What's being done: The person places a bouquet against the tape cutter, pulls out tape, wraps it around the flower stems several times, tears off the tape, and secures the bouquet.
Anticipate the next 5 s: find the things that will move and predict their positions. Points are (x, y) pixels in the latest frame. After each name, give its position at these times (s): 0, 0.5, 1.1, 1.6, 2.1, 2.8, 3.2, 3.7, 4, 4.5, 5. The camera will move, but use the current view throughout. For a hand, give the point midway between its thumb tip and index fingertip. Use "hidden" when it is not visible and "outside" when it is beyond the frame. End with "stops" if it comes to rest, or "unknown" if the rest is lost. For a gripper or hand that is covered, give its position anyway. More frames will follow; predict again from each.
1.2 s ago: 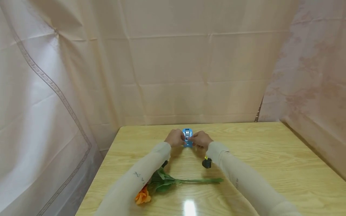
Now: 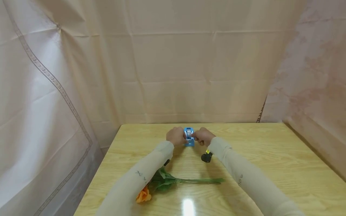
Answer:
strip of clear tape: hidden (191, 139) (191, 143) (191, 146) (192, 149) (192, 153) (192, 156) (192, 159) stops
right hand: (193, 138) (192, 141) (194, 147) (196, 152) (197, 156) (197, 164) (196, 170) (197, 173) stops

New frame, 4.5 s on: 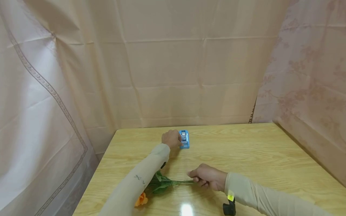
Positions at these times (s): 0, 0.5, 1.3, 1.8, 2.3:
strip of clear tape: (187, 160) (187, 160) (187, 165) (186, 168) (187, 168)
left hand: (183, 144) (183, 144) (181, 146) (176, 178) (179, 185)
right hand: (192, 175) (191, 176) (190, 182) stops

